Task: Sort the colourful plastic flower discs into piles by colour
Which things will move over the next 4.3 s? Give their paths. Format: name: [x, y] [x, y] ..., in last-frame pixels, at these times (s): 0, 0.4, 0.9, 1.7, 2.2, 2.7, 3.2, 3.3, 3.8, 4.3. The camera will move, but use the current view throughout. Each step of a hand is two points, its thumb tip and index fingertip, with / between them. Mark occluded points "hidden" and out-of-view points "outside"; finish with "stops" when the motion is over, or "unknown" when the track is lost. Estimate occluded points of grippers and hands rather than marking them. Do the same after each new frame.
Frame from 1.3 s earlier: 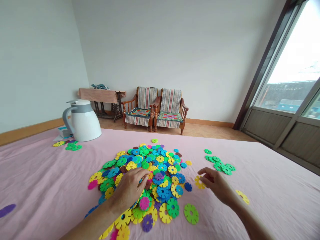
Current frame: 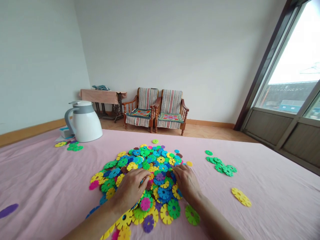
yellow flower disc: [202, 180] [218, 180] [242, 200] hidden hidden hidden hidden hidden hidden hidden
yellow flower disc: hidden [182, 187] [182, 187] [197, 181] [218, 187] [237, 193] stops
blue flower disc: [182, 179] [182, 179] [182, 179] [182, 179] [182, 179] [183, 179] [185, 172] [180, 181] [165, 188] [162, 193]
left hand: [148, 178]/[152, 178] [149, 177]/[152, 177] [149, 177]/[152, 178] [149, 178]/[152, 178] [149, 177]/[152, 177] [134, 163]/[138, 161] [132, 161]/[134, 159] stops
right hand: [175, 170]/[172, 174] [217, 174]/[214, 176] [191, 187]/[186, 185] [198, 176]/[198, 180] [214, 177]/[215, 183] [183, 184]/[183, 176] [185, 176]/[187, 178] [180, 183]/[179, 181] [167, 201]/[161, 182] [167, 202]/[165, 191]

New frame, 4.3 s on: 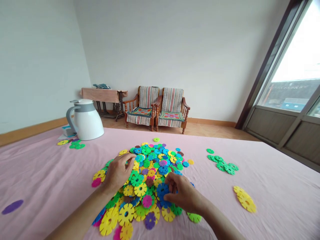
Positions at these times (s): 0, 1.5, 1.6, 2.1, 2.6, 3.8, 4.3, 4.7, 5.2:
blue flower disc: [163, 191] [206, 172] stops
left hand: [134, 159]/[136, 157] [139, 165]/[143, 163] [139, 165]/[143, 163] [138, 165]/[142, 163] [167, 187]/[171, 180] [170, 181]/[176, 180] [168, 180]/[174, 179] stops
right hand: [168, 199]/[166, 188] [174, 172]/[174, 163] [177, 170]/[174, 162] [176, 174]/[171, 166] [179, 170]/[175, 164] [175, 175]/[173, 166] stops

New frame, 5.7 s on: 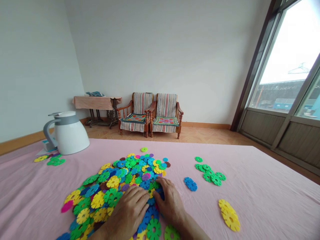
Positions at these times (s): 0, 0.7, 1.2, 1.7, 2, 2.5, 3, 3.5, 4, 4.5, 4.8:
left hand: [147, 202]/[154, 199] [146, 203]/[153, 201] [146, 203]/[152, 200] [145, 206]/[152, 201] [145, 208]/[151, 201] [144, 211]/[150, 203] [143, 209]/[150, 201] [143, 209]/[150, 201] [142, 209]/[149, 201] stops

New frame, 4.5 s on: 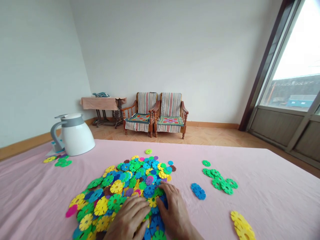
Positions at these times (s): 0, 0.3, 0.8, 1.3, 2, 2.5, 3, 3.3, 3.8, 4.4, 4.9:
light blue flower disc: hidden hidden hidden hidden hidden hidden hidden [163, 170] [156, 169] [163, 168] [162, 159]
left hand: [146, 220]/[153, 210] [146, 220]/[153, 210] [146, 220]/[153, 210] [144, 218]/[153, 212] [146, 215]/[154, 214] [134, 210]/[142, 209] [134, 215]/[142, 217] [137, 221]/[144, 224] [136, 219]/[142, 223] [135, 219]/[141, 223] [135, 218]/[141, 221]
right hand: [161, 199]/[159, 188] [162, 199]/[159, 188] [161, 199]/[159, 187] [163, 196]/[159, 188] [166, 193]/[162, 184] [156, 168]/[154, 162] [154, 179]/[156, 175] [162, 172]/[163, 166] [156, 170]/[156, 165] [164, 171]/[164, 164] [162, 160]/[164, 156]

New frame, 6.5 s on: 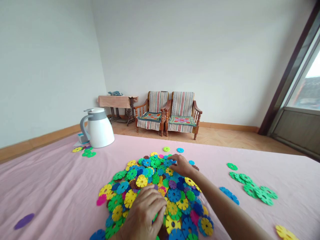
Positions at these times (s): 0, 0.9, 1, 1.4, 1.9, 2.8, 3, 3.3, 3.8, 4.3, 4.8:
light blue flower disc: [169, 163] [184, 149] [182, 149] [180, 150] [180, 150] [180, 150] [180, 150] hidden hidden hidden hidden
light blue flower disc: hidden hidden hidden hidden [154, 171] [185, 151] [184, 149] [181, 150] stops
heap of mixed-colour flower discs: [153, 193] [153, 193] [153, 193] [153, 193] [153, 193] [153, 193] [153, 193] [153, 193] [153, 193] [149, 198] [142, 195]
left hand: [164, 205]/[170, 208] [159, 196]/[164, 197] [160, 197]/[164, 198] [160, 198]/[165, 200] [143, 178]/[146, 173] [145, 181]/[149, 178] [146, 181]/[150, 178] [147, 181]/[151, 179] [168, 207]/[173, 200] outside [158, 200]/[163, 202]
right hand: [172, 166]/[167, 160] [183, 151]/[183, 148] [182, 150]/[181, 147] [180, 151]/[180, 146] [153, 176]/[148, 167] [184, 154]/[186, 149] [183, 152]/[185, 148] [180, 151]/[183, 148] [201, 165]/[198, 164] [208, 178]/[203, 176] [193, 192]/[190, 176]

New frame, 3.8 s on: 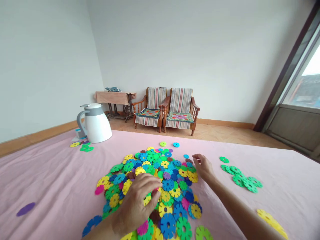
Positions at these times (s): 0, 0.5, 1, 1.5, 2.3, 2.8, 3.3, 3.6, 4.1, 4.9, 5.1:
light blue flower disc: hidden hidden hidden hidden [178, 161] [178, 161] [178, 161] [182, 152] [175, 144] stops
blue flower disc: hidden hidden hidden hidden hidden hidden [158, 175] [158, 175] [158, 175] [161, 174] [163, 168]
heap of mixed-colour flower discs: [148, 188] [144, 188] [138, 186] [131, 190] [129, 188] stops
left hand: [160, 195]/[165, 189] [205, 237]/[205, 227] [151, 190]/[156, 191] [146, 168]/[149, 168] [156, 176]/[161, 174] [156, 175]/[159, 168] [157, 181]/[160, 165] [156, 181]/[160, 166] [156, 181]/[159, 165] stops
right hand: [194, 159]/[192, 158] [200, 170]/[196, 169] [185, 183]/[183, 169] [161, 204]/[152, 189] [174, 182]/[174, 175] [174, 185]/[174, 179] [176, 165]/[173, 168] [180, 152]/[182, 150] [174, 143]/[177, 142] [165, 182]/[159, 171] [167, 173]/[166, 163]

